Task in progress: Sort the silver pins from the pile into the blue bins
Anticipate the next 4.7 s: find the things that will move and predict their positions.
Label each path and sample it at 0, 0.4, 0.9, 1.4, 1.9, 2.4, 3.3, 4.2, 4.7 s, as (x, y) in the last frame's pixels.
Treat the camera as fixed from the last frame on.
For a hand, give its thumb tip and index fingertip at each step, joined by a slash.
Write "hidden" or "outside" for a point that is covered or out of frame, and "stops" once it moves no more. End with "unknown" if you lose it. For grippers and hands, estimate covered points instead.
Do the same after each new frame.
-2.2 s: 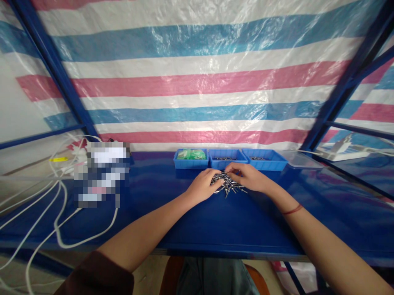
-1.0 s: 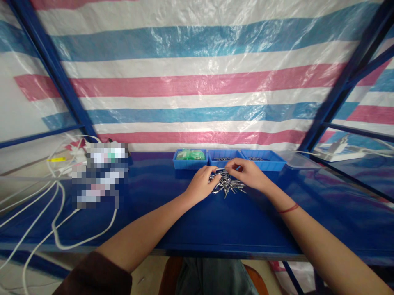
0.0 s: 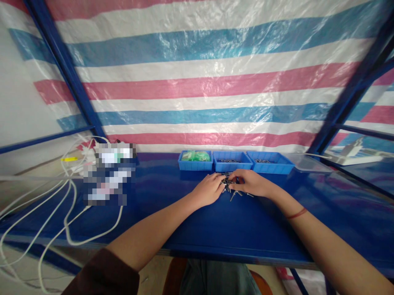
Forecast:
silver pin: hidden (227, 178) (225, 178) (225, 177) (225, 175) (243, 153) hidden hidden hidden
right hand: (230, 186)/(229, 184) (229, 181)/(231, 181) (227, 180)/(227, 180) (227, 179)/(226, 180) (228, 175)/(226, 177) (250, 156)/(249, 157) (233, 184)/(230, 185) (226, 182)/(227, 186) (226, 176)/(226, 178)

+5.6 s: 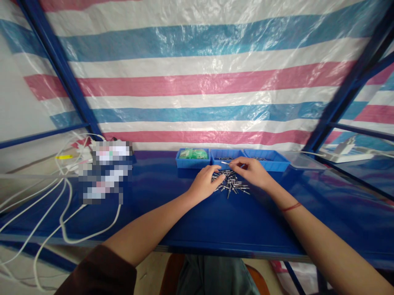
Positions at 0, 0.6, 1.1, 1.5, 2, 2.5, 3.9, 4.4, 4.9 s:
left hand: (224, 176)/(223, 169) (225, 185)/(225, 185) (223, 176)/(224, 174) (224, 177)/(224, 173) (222, 173)/(222, 169) (222, 171)/(221, 171) (232, 195)/(231, 179) (228, 181)/(229, 174) (225, 176)/(226, 176)
right hand: (231, 165)/(230, 168) (238, 166)/(237, 170) (225, 175)/(225, 176) (226, 172)/(227, 175) (226, 174)/(224, 176) (226, 169)/(226, 173) (244, 174)/(241, 176) (232, 171)/(230, 174) (227, 173)/(227, 175)

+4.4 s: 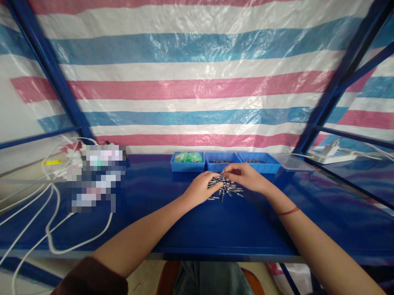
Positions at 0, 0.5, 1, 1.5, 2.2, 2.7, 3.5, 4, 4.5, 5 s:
silver pin: hidden hidden hidden hidden hidden hidden (217, 174) (216, 171) (255, 152) hidden
left hand: (222, 184)/(222, 178) (219, 179)/(220, 179) (216, 175)/(217, 175) (228, 204)/(227, 184) (228, 195)/(227, 179) (223, 190)/(223, 180) (219, 179)/(220, 178) (215, 173)/(216, 171) (202, 202)/(198, 193) (214, 189)/(213, 182)
right hand: (225, 175)/(224, 177) (220, 176)/(220, 179) (220, 175)/(218, 176) (253, 158)/(255, 155) (229, 187)/(227, 189) (231, 176)/(229, 179) (217, 173)/(216, 175) (220, 171)/(220, 174) (256, 155)/(254, 153) (224, 182)/(217, 182)

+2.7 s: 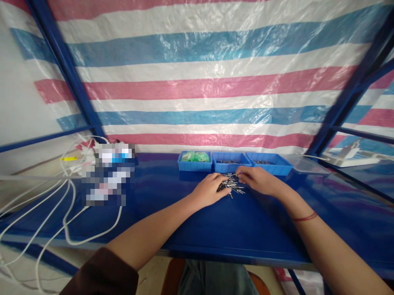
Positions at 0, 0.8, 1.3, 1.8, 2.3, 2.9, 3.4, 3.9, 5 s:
silver pin: hidden (226, 174) (225, 171) (265, 153) hidden hidden hidden hidden hidden
left hand: (231, 190)/(231, 181) (227, 179)/(228, 178) (223, 173)/(224, 171) (210, 201)/(205, 193) (222, 189)/(221, 182) (225, 182)/(224, 176) (222, 172)/(221, 173) (221, 172)/(222, 171) (225, 188)/(226, 182)
right hand: (240, 177)/(237, 180) (226, 173)/(225, 175) (229, 171)/(228, 174) (267, 156)/(264, 153) (232, 183)/(225, 182) (230, 173)/(229, 172) (227, 175)/(225, 174) (226, 176)/(224, 175) (266, 159)/(259, 156)

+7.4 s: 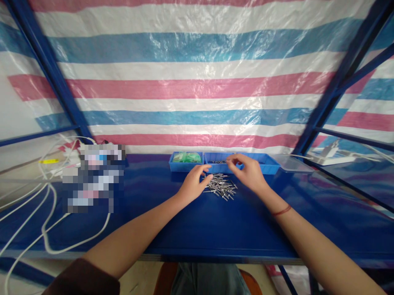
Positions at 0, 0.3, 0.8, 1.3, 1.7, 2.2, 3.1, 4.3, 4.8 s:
silver pin: hidden hidden hidden (215, 177) (215, 173) (215, 173) (231, 159) hidden hidden
left hand: (212, 176)/(213, 168) (221, 196)/(223, 190) (218, 190)/(217, 189) (214, 180)/(216, 182) (211, 175)/(212, 175) (213, 176)/(216, 175) (215, 179)/(214, 171) (215, 187)/(216, 179) (215, 178)/(217, 176)
right hand: (230, 162)/(227, 161) (254, 155)/(255, 148) (228, 171)/(224, 169) (220, 182)/(215, 180) (218, 173)/(216, 173) (218, 173)/(218, 175) (235, 164)/(234, 166) (224, 181)/(221, 184) (214, 176)/(214, 177)

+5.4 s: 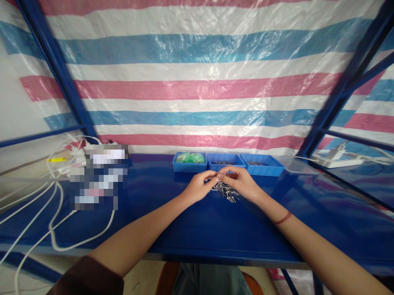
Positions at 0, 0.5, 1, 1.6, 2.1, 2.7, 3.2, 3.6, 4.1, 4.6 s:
silver pin: (217, 174) (218, 172) (253, 151) hidden hidden hidden hidden hidden hidden hidden
left hand: (219, 178)/(222, 176) (217, 176)/(217, 175) (213, 184)/(218, 182) (212, 184)/(218, 179) (209, 182)/(218, 180) (222, 183)/(224, 182) (220, 181)/(222, 182) (216, 177)/(218, 176) (223, 201)/(224, 183) (223, 197)/(223, 181)
right hand: (218, 176)/(219, 177) (221, 173)/(220, 175) (255, 155)/(253, 155) (225, 195)/(220, 200) (226, 194)/(221, 198) (219, 176)/(219, 178) (218, 177)/(217, 178) (221, 176)/(219, 177) (258, 160)/(257, 156) (236, 187)/(235, 191)

